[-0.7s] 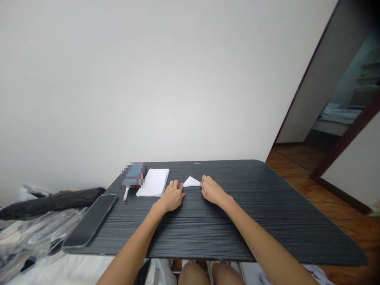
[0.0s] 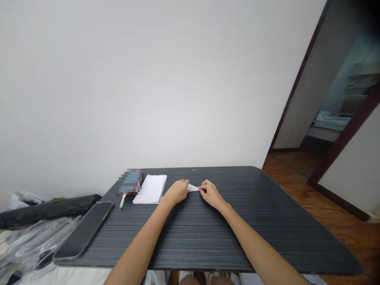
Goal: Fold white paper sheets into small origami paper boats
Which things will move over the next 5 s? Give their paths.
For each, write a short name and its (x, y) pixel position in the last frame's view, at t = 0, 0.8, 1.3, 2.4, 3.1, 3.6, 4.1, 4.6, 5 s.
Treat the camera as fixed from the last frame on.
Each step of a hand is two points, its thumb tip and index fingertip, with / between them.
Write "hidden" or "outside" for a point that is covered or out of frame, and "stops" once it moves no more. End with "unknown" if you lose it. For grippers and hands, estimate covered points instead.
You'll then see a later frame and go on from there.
left hand: (188, 189)/(188, 187) (191, 186)/(194, 179) (188, 180)/(188, 181) (194, 184)/(195, 186) (197, 188)/(196, 187) (196, 187)/(196, 185) (197, 188)/(196, 186) (196, 186)/(194, 178) (195, 187)/(197, 181)
right hand: (200, 189)/(197, 191) (198, 185)/(194, 188) (200, 182)/(195, 179) (199, 183)/(198, 185) (201, 185)/(201, 186) (202, 185)/(201, 184) (202, 185)/(202, 186) (202, 181)/(203, 185) (202, 182)/(200, 177)

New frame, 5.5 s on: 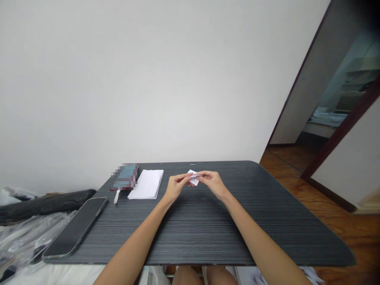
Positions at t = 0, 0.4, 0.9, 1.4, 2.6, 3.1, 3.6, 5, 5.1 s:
right hand: (197, 178)/(195, 175) (199, 176)/(199, 173) (198, 178)/(200, 177) (198, 178)/(199, 177) (198, 179)/(201, 180) (197, 179)/(201, 179) (196, 181)/(194, 181) (198, 180)/(202, 181) (198, 180)/(203, 181)

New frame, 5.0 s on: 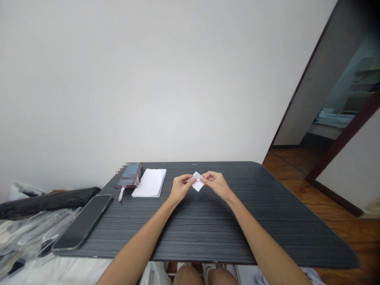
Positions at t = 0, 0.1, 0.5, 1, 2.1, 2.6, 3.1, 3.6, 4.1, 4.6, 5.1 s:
left hand: (196, 180)/(196, 178) (196, 180)/(195, 175) (197, 181)/(195, 175) (198, 182)/(198, 180) (194, 179)/(197, 184) (193, 181)/(196, 180) (195, 183)/(198, 179) (194, 182)/(196, 185) (193, 183)/(196, 188) (198, 188)/(200, 180) (197, 184)/(198, 175)
right hand: (201, 180)/(205, 181) (201, 180)/(206, 180) (203, 181)/(204, 175) (200, 182)/(201, 179) (203, 180)/(195, 181) (206, 181)/(201, 180) (201, 181)/(197, 180) (201, 180)/(200, 181) (200, 179)/(199, 182) (197, 183)/(198, 178) (198, 182)/(195, 176)

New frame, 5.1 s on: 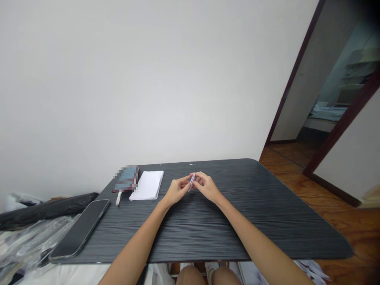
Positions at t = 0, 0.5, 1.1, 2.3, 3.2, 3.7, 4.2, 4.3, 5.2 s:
left hand: (193, 184)/(193, 175) (190, 183)/(191, 174) (193, 182)/(196, 183) (193, 184)/(195, 186) (186, 180)/(192, 180) (192, 191)/(193, 180) (187, 183)/(192, 179) stops
right hand: (194, 182)/(190, 176) (195, 182)/(188, 174) (195, 182)/(187, 179) (193, 181)/(190, 182) (197, 182)/(191, 179) (196, 186)/(195, 186) (196, 184)/(192, 183) stops

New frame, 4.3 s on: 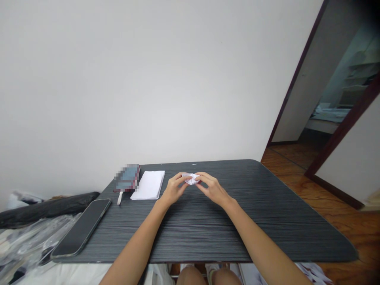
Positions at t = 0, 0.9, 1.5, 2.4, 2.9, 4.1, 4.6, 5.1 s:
white folded paper boat: (192, 179) (191, 176) (191, 178) (192, 180) (194, 182) (193, 185) (194, 186) (235, 163)
left hand: (189, 183)/(194, 178) (187, 181)/(192, 179) (188, 183)/(194, 178) (192, 184)/(190, 172) (192, 182)/(192, 181) (194, 187)/(195, 191) (189, 184)/(188, 176) (170, 176)/(172, 170)
right hand: (198, 184)/(194, 182) (197, 182)/(194, 181) (197, 185)/(193, 182) (196, 181)/(200, 180) (197, 179)/(202, 177) (195, 185)/(195, 182) (201, 180)/(199, 185) (241, 166)/(239, 164)

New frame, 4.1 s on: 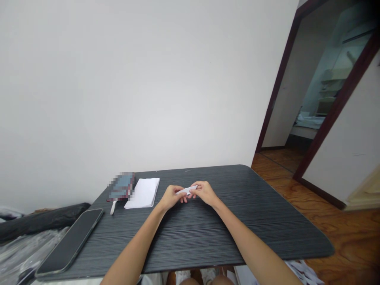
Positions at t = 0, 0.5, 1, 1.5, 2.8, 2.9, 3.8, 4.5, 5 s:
white folded paper boat: (187, 191) (188, 192) (226, 169) (241, 173) stops
white paper sheet: (143, 193) (143, 193) (143, 193) (143, 192) (195, 201) (197, 201) (197, 192) (193, 192) (192, 197)
left hand: (188, 193)/(189, 197) (183, 191)/(183, 183) (165, 183)/(167, 177) (158, 188)/(149, 184) (185, 187)/(187, 189) (187, 191)/(188, 194) (179, 179)/(190, 184) (186, 186)/(186, 185) (187, 190)/(189, 187)
right hand: (189, 191)/(189, 189) (195, 186)/(193, 191) (232, 172)/(230, 170) (246, 175)/(249, 172) (201, 188)/(199, 188) (202, 187)/(200, 187) (202, 186)/(198, 182) (200, 190)/(193, 183) (190, 184)/(188, 181)

